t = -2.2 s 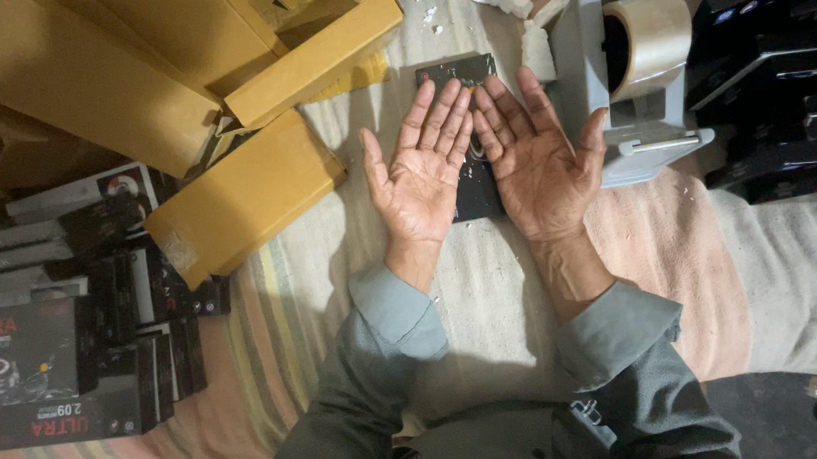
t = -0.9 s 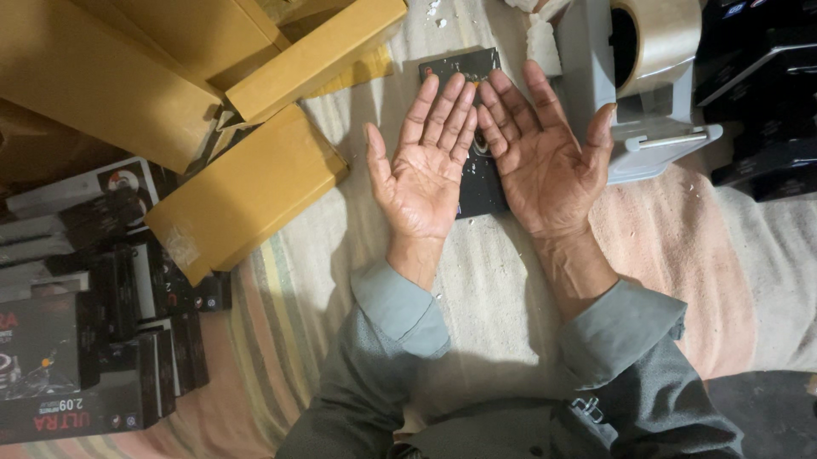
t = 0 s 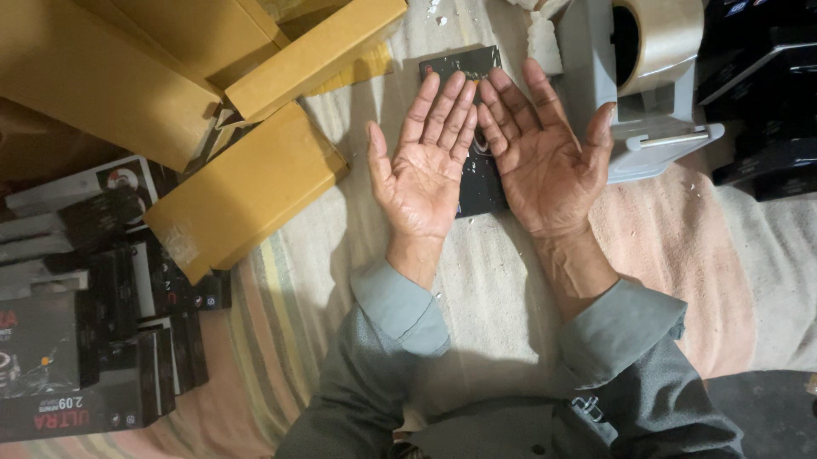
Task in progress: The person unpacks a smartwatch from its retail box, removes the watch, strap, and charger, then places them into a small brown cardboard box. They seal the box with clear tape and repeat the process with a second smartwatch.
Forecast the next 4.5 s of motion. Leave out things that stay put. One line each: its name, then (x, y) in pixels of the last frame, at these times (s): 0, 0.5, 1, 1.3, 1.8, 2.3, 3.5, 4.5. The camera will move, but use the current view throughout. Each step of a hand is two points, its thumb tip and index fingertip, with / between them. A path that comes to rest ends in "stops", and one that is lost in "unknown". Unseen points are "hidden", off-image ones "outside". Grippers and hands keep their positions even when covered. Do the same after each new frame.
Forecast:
black ULTRA smartwatch box cover: (470, 131) (470, 131) (479, 107) (487, 103) (480, 103) (474, 137) (488, 150) (464, 155)
left hand: (366, 126)/(435, 74) (352, 117)/(388, 77) (433, 113)/(425, 97) (418, 107)/(427, 114) (357, 39)/outside (432, 146)/(429, 134) (446, 153)/(450, 147) (464, 172)/(443, 116)
right hand: (623, 104)/(521, 54) (586, 108)/(551, 47) (494, 121)/(508, 85) (509, 113)/(517, 104) (517, 121)/(523, 113) (515, 151)/(530, 135) (508, 143)/(513, 117) (494, 180)/(479, 134)

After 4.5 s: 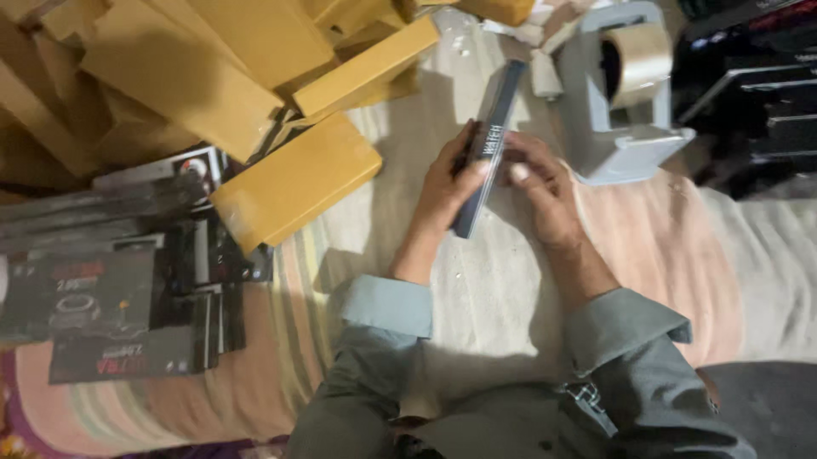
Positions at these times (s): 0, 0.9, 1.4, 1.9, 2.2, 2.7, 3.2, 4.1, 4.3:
black ULTRA smartwatch box cover: (488, 148) (498, 152) (506, 144) (523, 154) (523, 154) (516, 145) (498, 163) (488, 151) (484, 154)
small brown cardboard box with open end flap: (365, 68) (371, 57) (447, 180) (449, 170) (454, 155) (456, 143) (352, 136) (363, 139) (363, 139)
small brown cardboard box with taped end: (296, 180) (296, 180) (296, 180) (296, 180) (264, 159) (264, 199) stops
left hand: (487, 163)/(470, 122) (380, 70)/(365, 17) (377, 162)/(364, 126) (455, 188)/(383, 120) (385, 160)/(346, 123) (479, 185)/(429, 103) (382, 167)/(335, 120) (511, 169)/(462, 112) (504, 187)/(464, 122)
right hand: (512, 166)/(501, 131) (512, 149)/(547, 108) (564, 142)/(558, 114) (515, 178)/(501, 164) (497, 180)/(508, 145) (509, 160)/(545, 127) (500, 178)/(528, 136) (533, 161)/(530, 138) (542, 159)/(543, 129)

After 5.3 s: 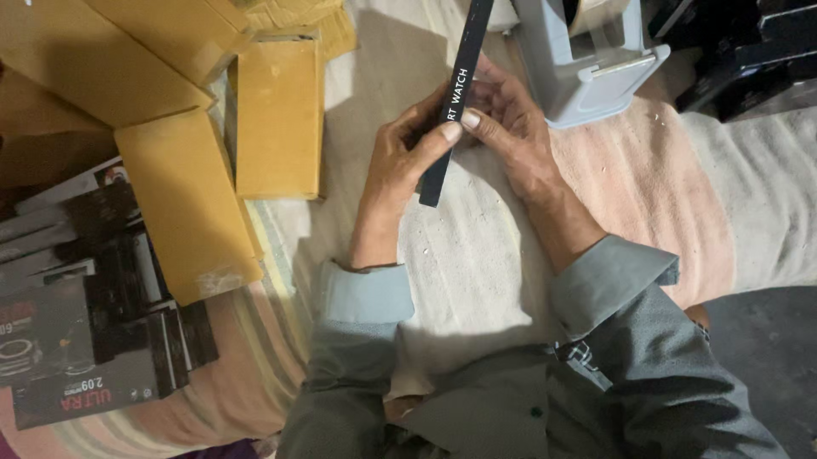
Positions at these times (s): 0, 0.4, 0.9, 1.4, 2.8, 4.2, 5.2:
black ULTRA smartwatch box cover: (456, 99) (467, 103) (471, 104) (471, 104) (430, 97) (318, 127) (318, 127)
white plastic insert tray: hidden hidden hidden (484, 88) (467, 106) (455, 60) (392, 122)
smartwatch body: hidden hidden hidden hidden (461, 170) (442, 176) (462, 174)
white charging cable: hidden hidden hidden hidden (463, 90) (431, 125) (431, 125)
long orange watch strap: hidden hidden hidden hidden (438, 106) (469, 97) (469, 97)
left hand: (456, 129)/(452, 84) (466, 126)/(453, 83) (470, 138)/(452, 80) (479, 152)/(456, 82) (431, 116)/(424, 79) (393, 107)/(360, 79) (357, 110)/(374, 90)
right hand: (464, 112)/(474, 56) (482, 117)/(476, 62) (481, 118)/(466, 66) (493, 126)/(471, 80) (494, 127)/(466, 76) (452, 124)/(485, 24) (478, 191)/(476, 145)

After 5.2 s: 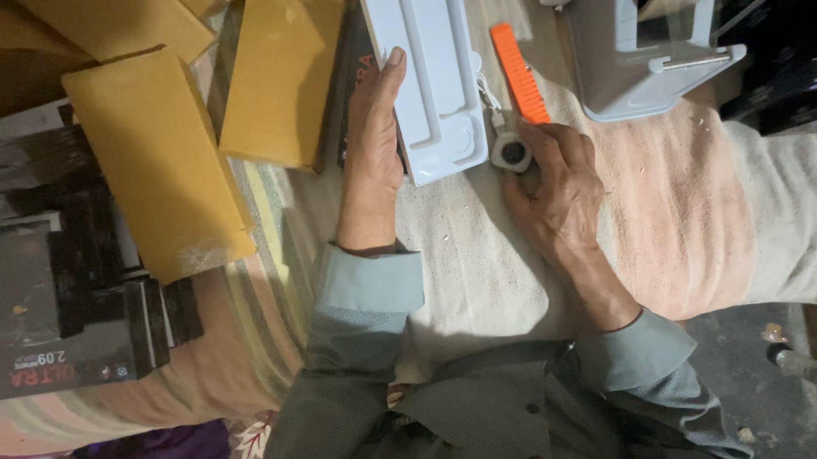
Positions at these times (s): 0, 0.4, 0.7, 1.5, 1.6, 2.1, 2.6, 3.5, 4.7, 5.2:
white plastic insert tray: (429, 79) (423, 78) (424, 75) (518, 80) (453, 102) (419, 119) (451, 127) (467, 125) (464, 127) (470, 130)
smartwatch body: (512, 153) (510, 149) (510, 145) (514, 146) (514, 146) (517, 147) (556, 115) (507, 70) (562, 105) (474, 59)
left hand: (394, 57)/(411, 38) (384, 52)/(407, 36) (388, 49)/(413, 35) (370, 106)/(441, 24) (420, 73)/(428, 27) (382, 48)/(392, 44) (419, 57)/(431, 51) (420, 56)/(444, 50) (417, 53)/(438, 43) (429, 57)/(457, 61)
right hand: (512, 173)/(522, 121) (506, 172)/(533, 121) (501, 161)/(527, 112) (509, 170)/(530, 137) (485, 192)/(511, 165) (498, 174)/(528, 125) (576, 122)/(559, 103) (519, 88)/(527, 45) (605, 48)/(540, 86) (481, 49)/(491, 31)

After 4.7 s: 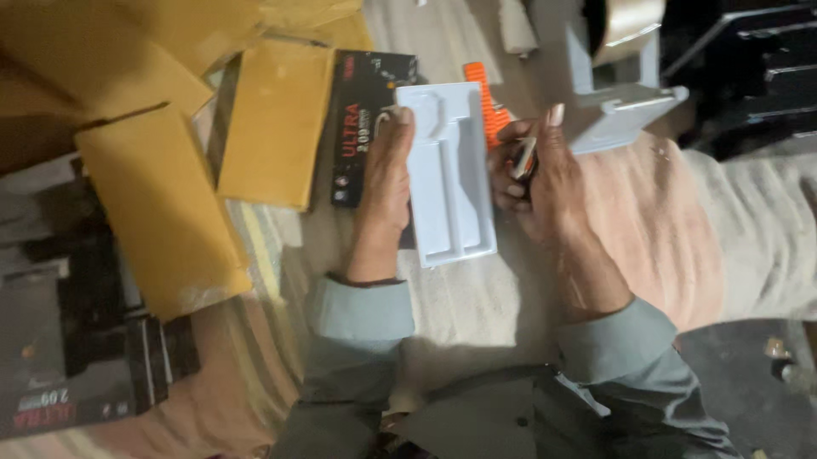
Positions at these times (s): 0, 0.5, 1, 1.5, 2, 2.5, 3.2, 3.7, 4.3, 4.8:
white plastic insert tray: (447, 173) (452, 176) (455, 176) (395, 160) (386, 150) (411, 149) (408, 145) (414, 152) (451, 166) (478, 179)
smartwatch body: (525, 158) (458, 119) (434, 118) (360, 108) (345, 103) (374, 107) (366, 107) (376, 111) (418, 117) (451, 125)
white charging cable: (468, 134) (468, 134) (468, 134) (468, 134) (464, 130) (455, 162) (411, 184) (416, 189) (442, 203) (466, 213)
long orange watch strap: (483, 99) (483, 99) (483, 99) (483, 99) (483, 99) (483, 99) (483, 99) (472, 119) (449, 196) (472, 207)
left hand: (402, 114)/(420, 103) (413, 116)/(438, 117) (415, 117)/(439, 113) (369, 112)/(365, 110) (344, 106)/(347, 88) (359, 113)/(376, 96) (347, 111)/(364, 91) (356, 111)/(377, 96) (395, 118)/(421, 108) (432, 130)/(451, 122)
right hand: (560, 108)/(510, 139) (455, 110)/(464, 96) (459, 128)/(460, 99) (541, 136)/(537, 120) (470, 165)/(486, 156) (479, 186)/(476, 195) (521, 150)/(528, 145) (519, 126)/(473, 122) (477, 166)/(491, 156) (507, 186)/(523, 187)

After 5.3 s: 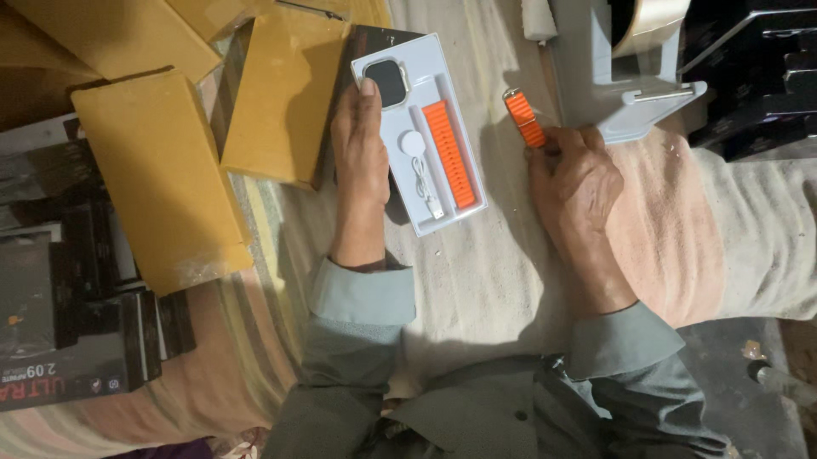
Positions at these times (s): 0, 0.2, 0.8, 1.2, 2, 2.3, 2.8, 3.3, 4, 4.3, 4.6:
black ULTRA smartwatch box cover: (375, 42) (375, 42) (375, 42) (375, 42) (375, 42) (375, 42) (374, 105) (402, 100) (314, 72) (264, 79) (252, 77)
white plastic insert tray: (420, 135) (421, 138) (423, 139) (430, 140) (444, 159) (457, 161) (517, 140) (520, 133) (486, 142) (476, 139) (476, 139)
smartwatch body: (386, 84) (388, 86) (390, 88) (401, 86) (421, 98) (432, 100) (507, 71) (522, 62) (478, 84) (467, 85) (467, 85)
white charging cable: (420, 172) (421, 176) (420, 178) (423, 179) (420, 197) (430, 200) (488, 178) (506, 173) (470, 162) (428, 172) (428, 172)
long orange watch strap: (449, 154) (450, 158) (449, 162) (455, 164) (456, 184) (471, 183) (528, 173) (534, 174) (503, 168) (485, 152) (485, 152)
short orange watch strap with buckle: (525, 119) (524, 119) (519, 157) (537, 144) (445, 213) (467, 212) (523, 202) (526, 204) (496, 193) (474, 200) (474, 200)
left hand: (363, 88)/(384, 81) (366, 85)/(391, 82) (368, 84)/(393, 88) (377, 85)/(396, 82) (398, 91)/(417, 108) (411, 97)/(436, 99) (430, 143)/(361, 71) (352, 105)/(382, 88) (270, 94)/(297, 58) (222, 98)/(258, 44) (231, 96)/(268, 48)
right hand: (532, 154)/(547, 133) (537, 152)/(550, 140) (556, 169)/(556, 150) (583, 144)/(582, 141) (465, 149)/(467, 128) (489, 147)/(496, 124) (554, 130)/(542, 124) (562, 132)/(545, 117) (513, 138)/(531, 110) (490, 132)/(512, 111) (387, 127)/(393, 57)

